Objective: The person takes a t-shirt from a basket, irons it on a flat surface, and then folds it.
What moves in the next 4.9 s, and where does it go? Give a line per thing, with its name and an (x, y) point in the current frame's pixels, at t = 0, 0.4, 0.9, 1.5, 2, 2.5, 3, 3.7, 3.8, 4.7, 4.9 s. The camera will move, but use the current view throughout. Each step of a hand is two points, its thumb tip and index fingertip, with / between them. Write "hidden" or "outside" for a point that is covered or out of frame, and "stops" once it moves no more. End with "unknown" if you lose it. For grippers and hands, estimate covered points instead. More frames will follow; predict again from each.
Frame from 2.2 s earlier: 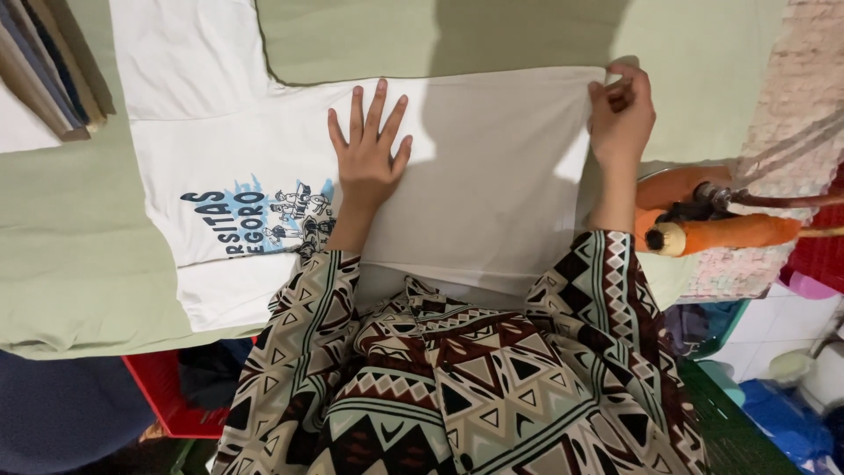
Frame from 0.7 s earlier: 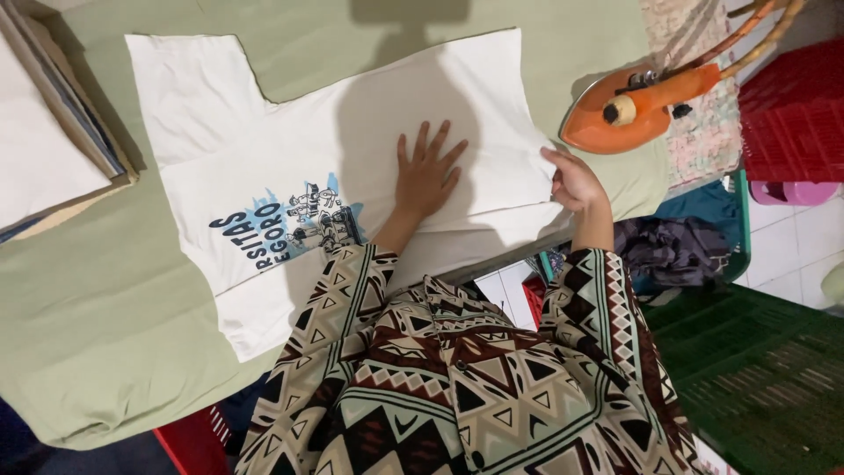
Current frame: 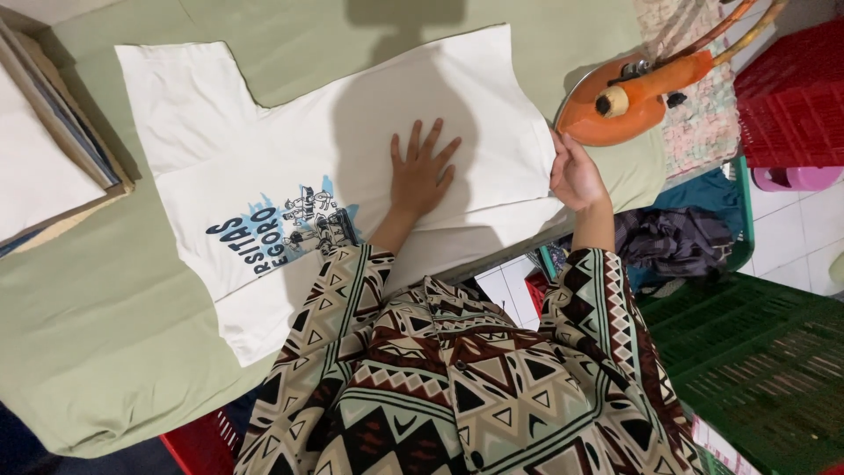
white printed t-shirt: (346, 172) (346, 171) (346, 171) (347, 172) (346, 185) (345, 182) (342, 174) (343, 179) (342, 180) (360, 169) (364, 166)
left hand: (453, 165)/(462, 138) (452, 164)/(461, 137) (453, 162)/(461, 135) (455, 163)/(463, 135) (420, 159)/(427, 135) (422, 163)/(425, 142) (373, 107)/(359, 69) (390, 143)/(381, 108) (392, 145)/(384, 111) (437, 209)/(442, 193) (447, 227)/(452, 197)
right hand: (573, 138)/(550, 130) (538, 154)/(539, 147) (528, 144)/(536, 134) (545, 135)/(554, 129) (516, 59)/(523, 55) (524, 23)/(532, 23) (478, 72)/(494, 35) (539, 155)/(547, 156) (543, 155)/(558, 152) (553, 160)/(558, 144) (518, 177)/(531, 146)

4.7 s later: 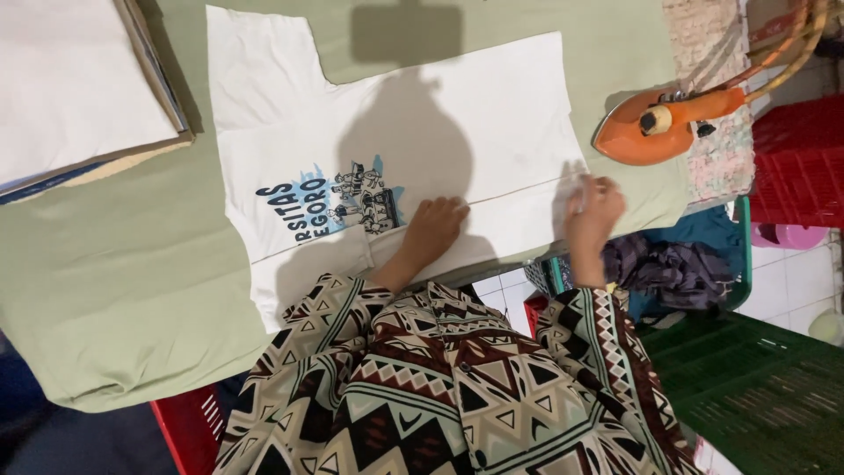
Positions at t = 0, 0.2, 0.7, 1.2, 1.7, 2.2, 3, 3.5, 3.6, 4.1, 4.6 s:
white printed t-shirt: (393, 169) (397, 167) (395, 171) (400, 171) (401, 163) (401, 175) (403, 211) (412, 200) (426, 195) (437, 185) (427, 186)
left hand: (459, 219)/(466, 204) (466, 237)/(475, 209) (423, 185)/(414, 150) (343, 131)/(313, 100) (228, 82)/(215, 81) (216, 103)/(223, 102) (243, 212)/(248, 210) (265, 170)/(249, 162) (279, 155)/(266, 151) (308, 138)/(301, 137) (315, 202)/(310, 189)
right hand: (576, 189)/(584, 173) (541, 200)/(557, 173) (523, 170)/(530, 146) (544, 119)/(561, 93) (561, 60)/(561, 49) (572, 86)/(557, 77) (570, 188)/(560, 177) (454, 157)/(453, 134) (398, 164)/(402, 154) (366, 149)/(378, 150) (380, 183)/(388, 167)

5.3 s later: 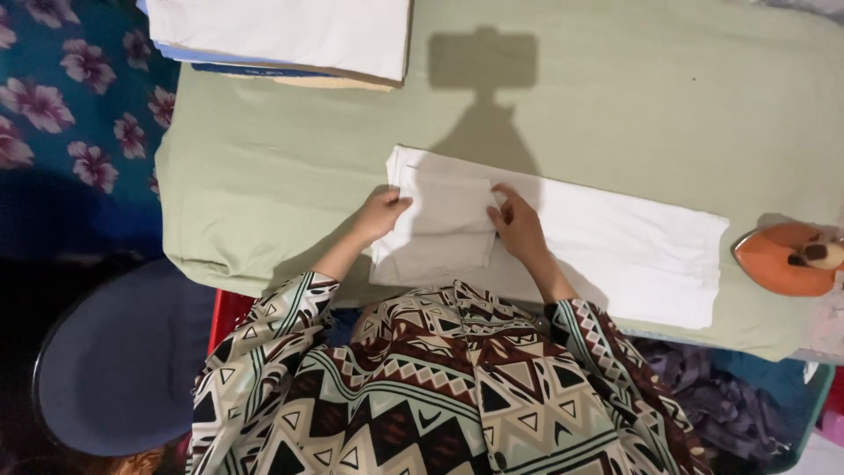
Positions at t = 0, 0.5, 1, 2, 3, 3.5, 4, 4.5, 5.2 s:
white printed t-shirt: (543, 240) (542, 241) (541, 241) (515, 227) (484, 226) (472, 233) (457, 221) stops
orange steam iron: (794, 259) (794, 259) (794, 259) (794, 259) (794, 259) (794, 259) (736, 247) (720, 238) (477, 192)
left hand: (410, 200)/(406, 208) (383, 172)/(401, 145) (388, 159)/(399, 152) (475, 231)/(480, 209) (435, 222)/(436, 219) (438, 242)/(440, 240) (412, 237)/(418, 219) (440, 232)/(457, 215) (413, 250)/(421, 240)
right hand: (489, 209)/(493, 190) (419, 223)/(411, 204) (418, 244)/(402, 231) (605, 254)/(610, 234) (691, 216)/(685, 207) (624, 244)/(628, 222) (753, 280)/(786, 224) (748, 247)/(769, 227) (485, 162)/(513, 179)

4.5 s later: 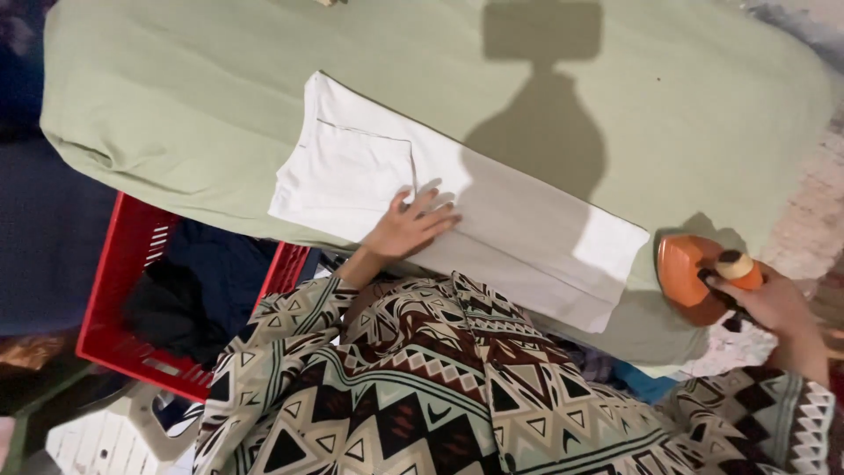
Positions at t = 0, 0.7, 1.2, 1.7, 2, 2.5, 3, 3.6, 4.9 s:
white printed t-shirt: (455, 205) (455, 205) (455, 205) (455, 205) (455, 205) (529, 226) (526, 223) (530, 210) (530, 210)
orange steam iron: (705, 277) (524, 192) (680, 277) (690, 267) (592, 233) (493, 186) (475, 165) (458, 194) (742, 286)
left hand: (438, 216)/(461, 203) (406, 228)/(416, 220) (411, 209)/(414, 199) (442, 221)/(459, 201) (412, 186)/(403, 152) (401, 221)/(382, 216) (393, 235)/(388, 232) (350, 223)/(348, 213) (403, 194)/(409, 182)
right hand: (716, 286)/(737, 271) (502, 155)/(523, 178) (680, 279)/(715, 265) (710, 259)/(727, 282) (614, 222)/(634, 234) (502, 169)/(526, 175) (489, 143)/(520, 150) (462, 194)/(486, 181) (725, 296)/(771, 268)

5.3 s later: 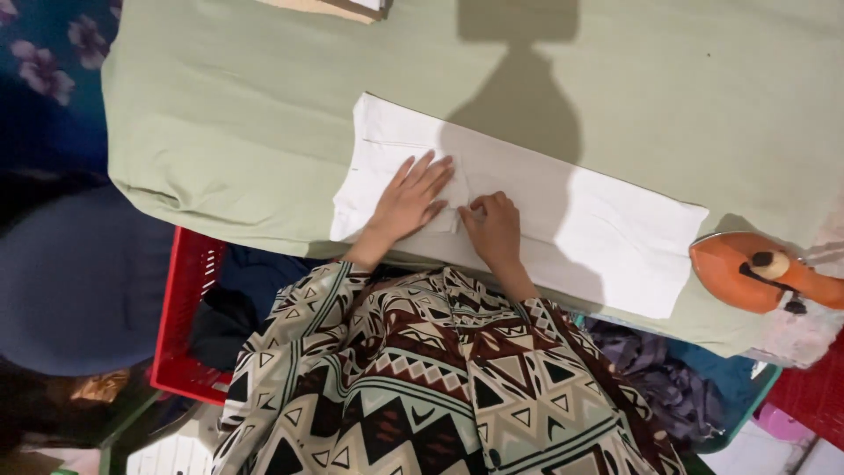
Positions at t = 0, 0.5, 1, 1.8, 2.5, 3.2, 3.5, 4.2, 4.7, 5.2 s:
white printed t-shirt: (514, 207) (532, 202) (527, 200) (506, 202) (494, 203) (478, 205) (484, 206) (404, 194) (395, 200) (367, 192)
orange steam iron: (752, 272) (752, 272) (752, 272) (754, 228) (744, 227) stops
left hand: (449, 199)/(455, 169) (460, 201)/(470, 166) (452, 199)/(457, 189) (501, 227)/(511, 225) (536, 246)/(536, 244) (535, 265)/(561, 250) (549, 260)/(569, 255) (380, 146)/(418, 154) (351, 141)/(351, 130) (339, 136)/(340, 122)
right hand: (462, 210)/(475, 213) (493, 226)/(485, 196) (624, 260)/(625, 243) (729, 212)/(763, 190) (610, 200)/(615, 194) (615, 250)/(638, 263) (651, 246)/(654, 256) (464, 227)/(489, 183) (500, 165)/(506, 159) (477, 168)/(488, 151)

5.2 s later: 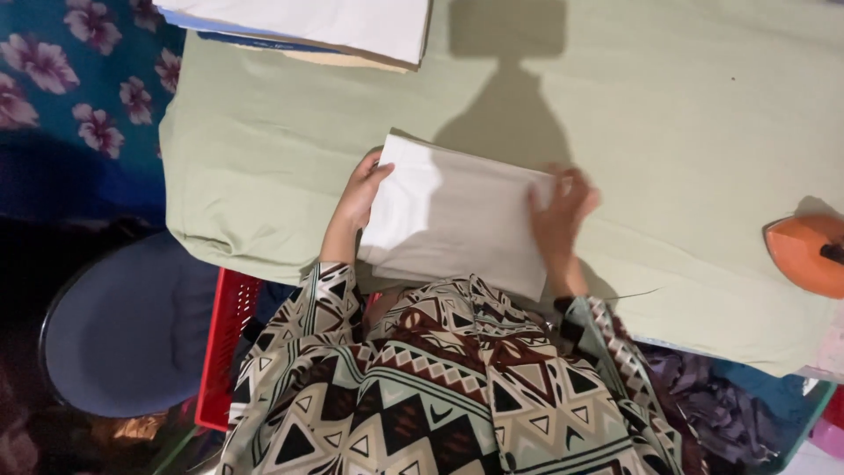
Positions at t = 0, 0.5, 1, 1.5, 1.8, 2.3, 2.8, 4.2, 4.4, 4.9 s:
white printed t-shirt: (455, 215) (450, 195) (452, 194) (464, 195) (468, 190) (475, 170) (446, 156) (540, 167) stops
orange steam iron: (811, 253) (811, 253) (811, 253) (811, 253) (811, 253) (811, 253) (811, 253) (768, 186) (682, 157) (508, 187)
left hand: (391, 166)/(390, 153) (396, 123)/(393, 125) (392, 116)/(395, 121) (402, 141)/(397, 114) (436, 182)/(427, 144) (484, 247)/(476, 192) (522, 243)/(519, 237) (476, 127)/(466, 98) (458, 131)/(449, 102) (380, 181)/(366, 153)
right hand: (523, 191)/(536, 173) (363, 245)/(375, 238) (363, 238)/(373, 239) (414, 258)/(410, 242) (490, 242)/(520, 197) (563, 153)/(573, 136) (545, 134)/(554, 133) (780, 188)/(807, 181) (685, 150)/(715, 146) (500, 189)/(510, 169)

